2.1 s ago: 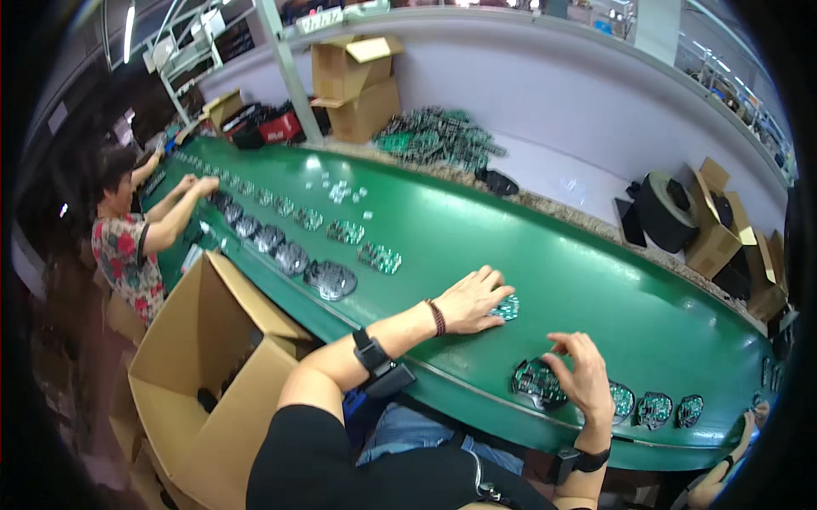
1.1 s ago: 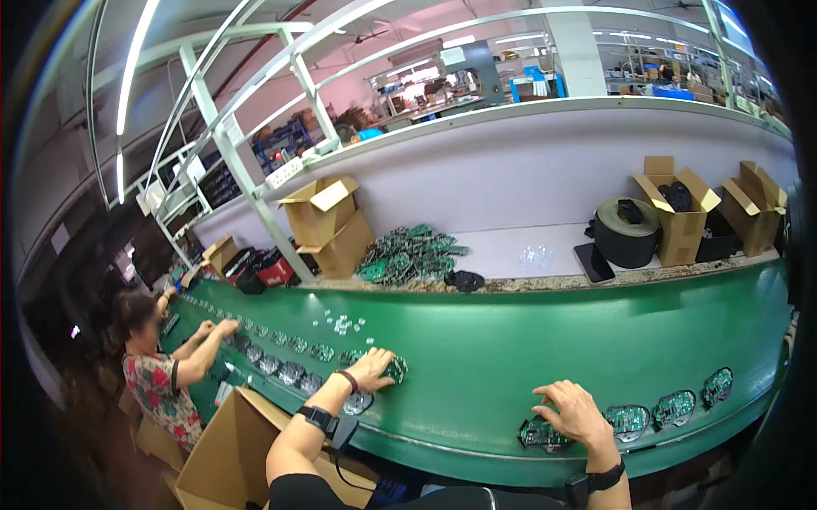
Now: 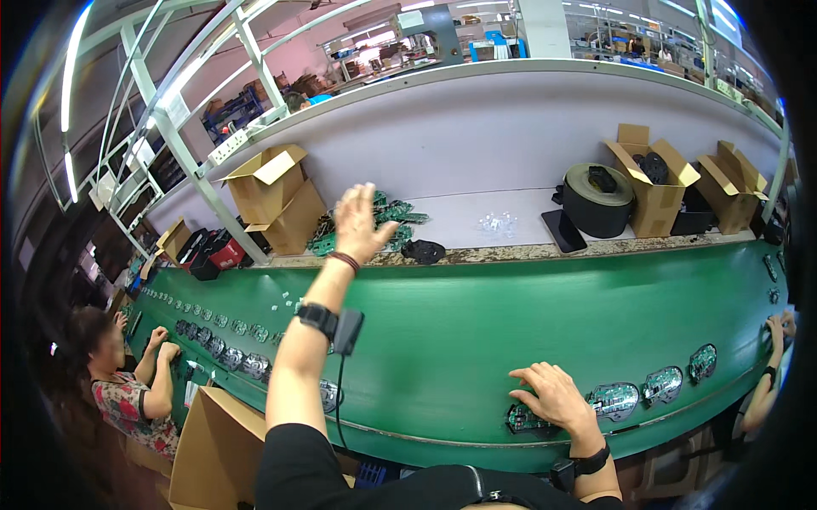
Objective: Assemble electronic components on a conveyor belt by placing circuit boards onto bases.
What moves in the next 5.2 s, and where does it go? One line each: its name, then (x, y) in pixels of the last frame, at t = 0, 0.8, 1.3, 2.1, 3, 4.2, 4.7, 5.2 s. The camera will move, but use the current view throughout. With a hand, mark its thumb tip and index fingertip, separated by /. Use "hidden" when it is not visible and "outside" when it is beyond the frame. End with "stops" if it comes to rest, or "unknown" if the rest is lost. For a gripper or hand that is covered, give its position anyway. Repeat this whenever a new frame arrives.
left hand: (391, 224)/(366, 180) (558, 386)/(567, 329) (547, 379)/(545, 317) (534, 375)/(537, 307) (478, 282)/(525, 270) (480, 285)/(526, 271) (480, 287)/(520, 271) (499, 296)/(540, 284)
right hand: (513, 393)/(515, 374) (516, 371)/(509, 361) (523, 364)/(521, 353) (524, 364)/(527, 356) (517, 358)/(524, 350) (518, 369)/(523, 365) (515, 379)/(523, 371) (539, 361)/(546, 356)

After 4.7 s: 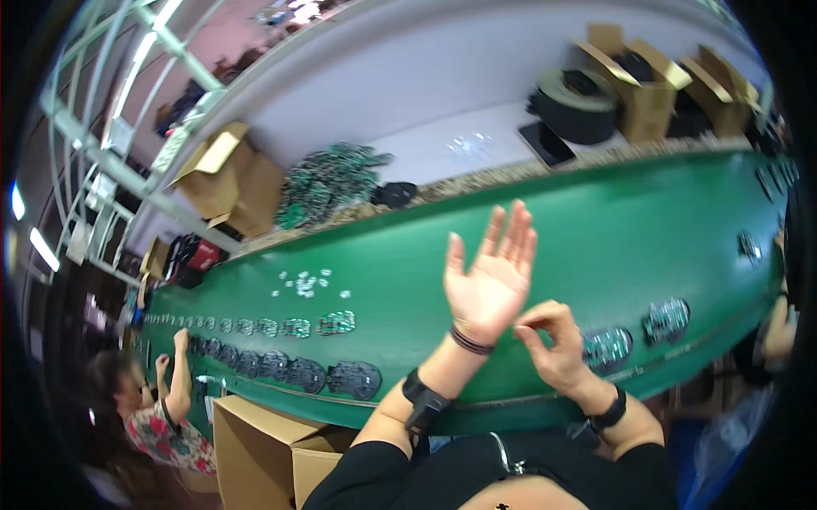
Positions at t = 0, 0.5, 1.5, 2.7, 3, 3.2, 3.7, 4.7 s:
small clear plastic lens: (346, 295) (346, 295) hidden hidden hidden hidden hidden (486, 339)
left hand: (453, 230)/(496, 203) (477, 237)/(523, 214) (370, 288)/(364, 275) (386, 274)/(385, 267) (471, 335)/(469, 330) (471, 331)/(471, 325) (477, 330)/(475, 326) (485, 339)/(484, 332)
right hand: (515, 327)/(522, 318) (539, 302)/(545, 295) (494, 340)/(490, 331) (491, 343)/(490, 334) (491, 347)/(490, 337) (492, 341)/(491, 332) stops

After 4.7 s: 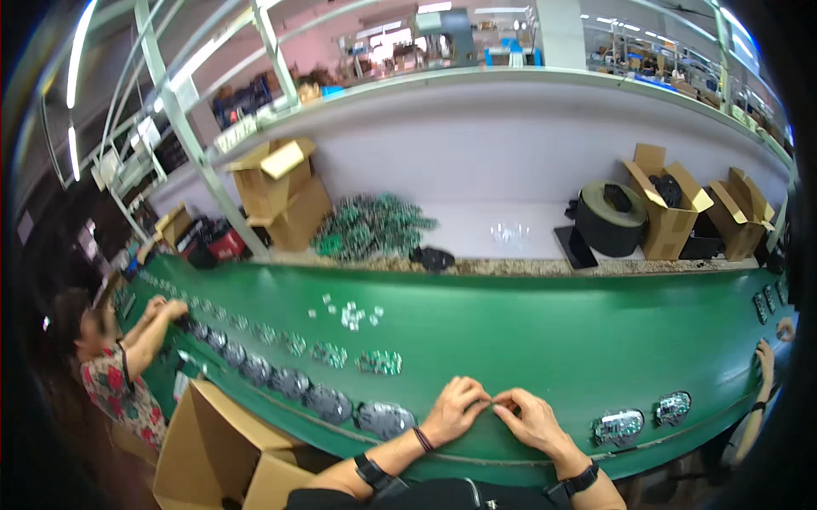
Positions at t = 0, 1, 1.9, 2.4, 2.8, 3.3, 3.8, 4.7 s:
green circuit board: (379, 362) (379, 362) (379, 362) (377, 357) (425, 370) (370, 409) (385, 409) (404, 417)
black plastic mouse base: (386, 419) (386, 419) (386, 419) (386, 419) (386, 419) (386, 419) (392, 419) (408, 420)
small clear plastic lens: (492, 400) (397, 418) hidden hidden hidden hidden hidden hidden
left hand: (485, 402)/(485, 396) (390, 422)/(391, 414) (394, 420)/(394, 411) (397, 423)/(396, 415) (396, 423)/(394, 410) (374, 436)/(373, 398) (387, 439)/(385, 401) (394, 440)/(388, 405)
right hand: (496, 408)/(497, 399) (512, 395)/(513, 386) (404, 377)/(403, 348) (398, 366)/(395, 335) (451, 384)/(455, 352) (404, 435)/(404, 402) (417, 432)/(417, 401) (429, 438)/(423, 405)

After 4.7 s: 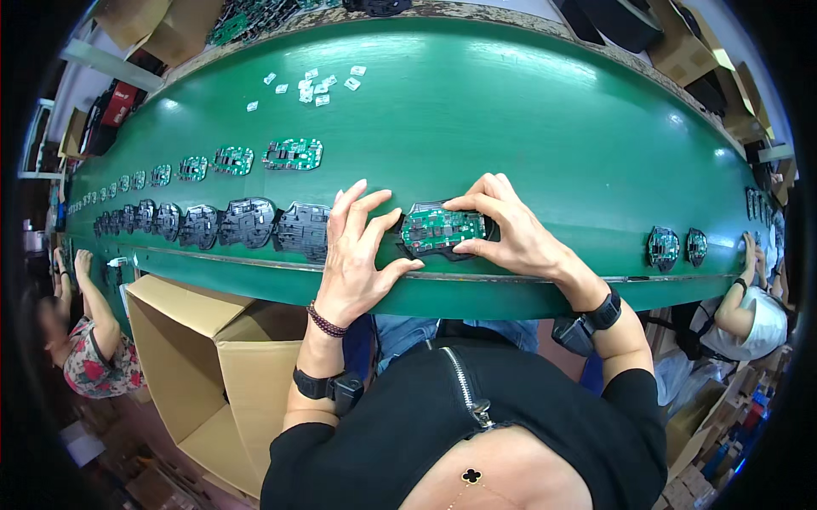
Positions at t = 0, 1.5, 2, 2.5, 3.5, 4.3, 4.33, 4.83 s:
green circuit board: (443, 229) (510, 266) stops
black plastic mouse base: (444, 232) (511, 269) stops
open cardboard box: hidden hidden hidden outside (552, 4) outside outside outside
right hand: (460, 250)/(445, 203) (545, 203)/(565, 169) (558, 209)/(565, 186) (611, 81)/(584, 61) (634, 1)/(618, 11) outside outside outside

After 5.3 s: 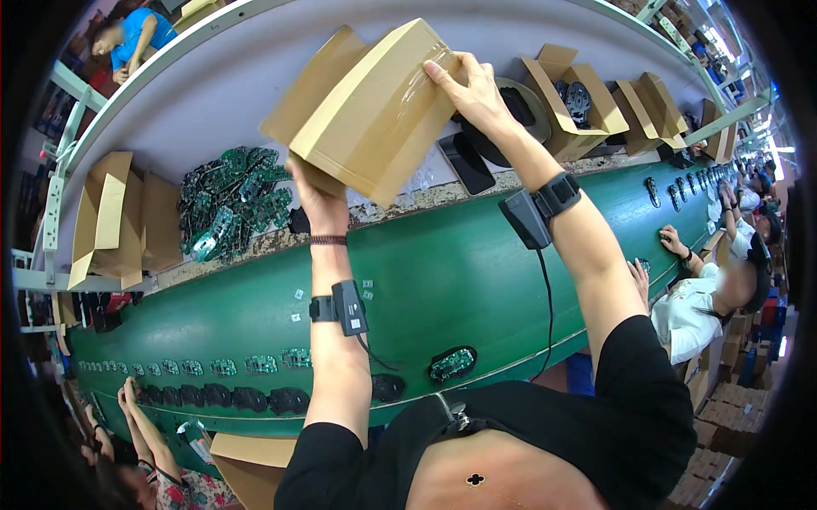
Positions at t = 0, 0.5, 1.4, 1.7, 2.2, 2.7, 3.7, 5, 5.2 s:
open cardboard box: (370, 115) (373, 124) (475, 211) (517, 237) (471, 161) outside hidden hidden hidden
left hand: (288, 158)/(310, 140) (294, 133)/(309, 130) (361, 298)/(376, 286) (415, 355)/(460, 341) (449, 305)/(448, 280) (160, 5)/outside (243, 493)/(225, 465) unknown
right hand: (420, 67)/(447, 52) (444, 74)/(426, 90) (606, 164)/(564, 145) (595, 200)/(559, 171) (561, 139)/(525, 110) (546, 217)/(527, 205) (474, 376)/(474, 324) (482, 348)/(501, 315) (504, 377)/(502, 375)

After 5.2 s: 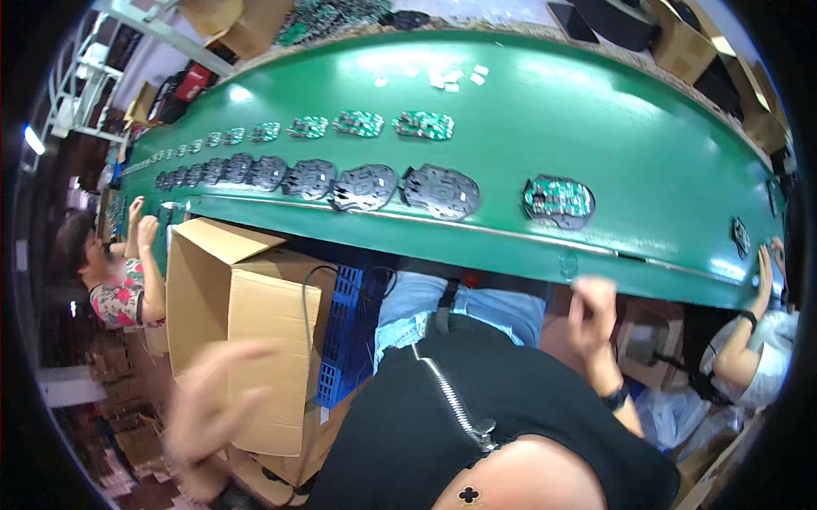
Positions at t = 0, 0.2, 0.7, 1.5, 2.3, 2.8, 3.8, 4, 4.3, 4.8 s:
green circuit board: (558, 198) (558, 198) (558, 198) (558, 198) (558, 198) (558, 198) (535, 179) (534, 179) (537, 180) (540, 184)
black plastic mouse base: (559, 203) (559, 203) (559, 203) (559, 203) (559, 203) (559, 203) (534, 183) stops
left hand: (244, 391)/(245, 339) (375, 331)/(378, 318) (384, 323)/(386, 324) (365, 352)/(370, 362) (378, 292)/(383, 277) (453, 274)/(478, 272) (498, 212)/(523, 159) (505, 213)/(529, 161) (516, 203)/(532, 169) (525, 204)/(532, 175)
right hand: (572, 291)/(575, 278) (545, 337)/(543, 329) (629, 228)/(629, 213) (747, 249)/(744, 234) (596, 318)/(598, 317) (565, 237)/(595, 164) (539, 230)/(552, 153) (542, 221)/(550, 154) stops

